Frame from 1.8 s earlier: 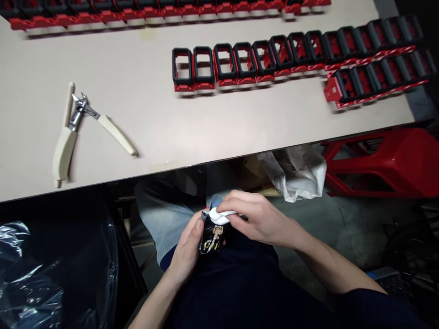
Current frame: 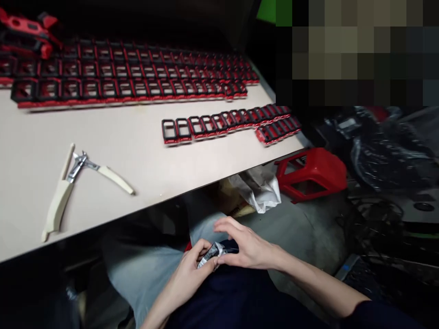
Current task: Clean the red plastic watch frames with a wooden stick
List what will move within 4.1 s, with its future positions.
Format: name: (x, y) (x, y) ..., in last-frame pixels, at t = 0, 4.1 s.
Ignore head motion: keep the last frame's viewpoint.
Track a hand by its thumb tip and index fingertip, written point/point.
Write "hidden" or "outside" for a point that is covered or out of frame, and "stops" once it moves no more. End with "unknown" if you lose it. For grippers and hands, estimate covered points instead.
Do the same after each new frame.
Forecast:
left hand: (219, 252)/(212, 257) outside
right hand: (217, 263)/(212, 236) outside

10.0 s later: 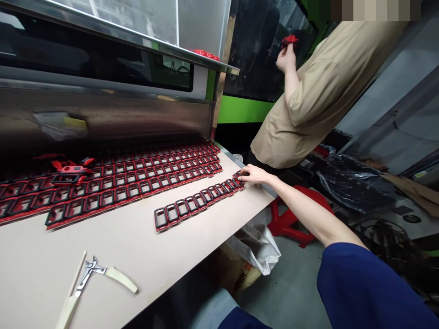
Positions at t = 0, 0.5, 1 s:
bunch of red and black watch frames: (243, 177) (243, 177) outside

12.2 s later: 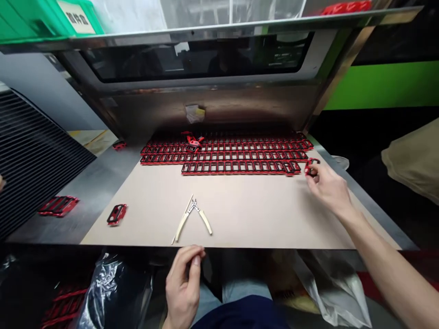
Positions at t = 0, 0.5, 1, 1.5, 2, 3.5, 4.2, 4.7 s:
wooden stick: (183, 218) (183, 218) (180, 223) (172, 212) (224, 308) (237, 303) (237, 295) (232, 304)
red and black watch frame: hidden (151, 288) (141, 279) (152, 277) (184, 280) (194, 299) (195, 299) (200, 294)
left hand: (200, 254)/(203, 247) (147, 277)/(150, 263) (145, 285)/(140, 267) (151, 279)/(148, 264) (184, 290)/(179, 283) (196, 315)/(186, 293) (185, 313)/(187, 301) (198, 318)/(195, 291)

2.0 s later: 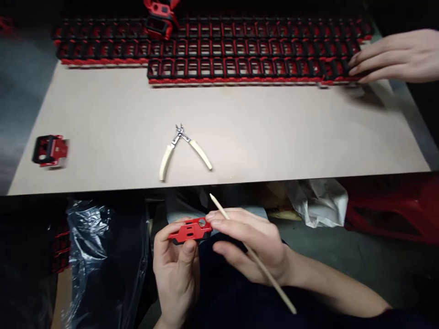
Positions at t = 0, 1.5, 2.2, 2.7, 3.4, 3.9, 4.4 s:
wooden stick: (252, 253) (260, 238) (257, 230) (255, 241) (252, 242) (245, 240) (346, 190)
red and black watch frame: (190, 231) (207, 246) (209, 244) (214, 239) (205, 235) (228, 242) hidden
left hand: (191, 235)/(182, 226) (210, 256)/(193, 234) (196, 256)/(196, 240) (210, 250)/(205, 233) (203, 244)/(196, 218) unknown
right hand: (227, 240)/(210, 223) (224, 252)/(224, 222) (220, 239)/(220, 218) (224, 245)/(214, 227) (222, 242)/(214, 216) (206, 245)/(215, 226) (330, 154)/(321, 142)

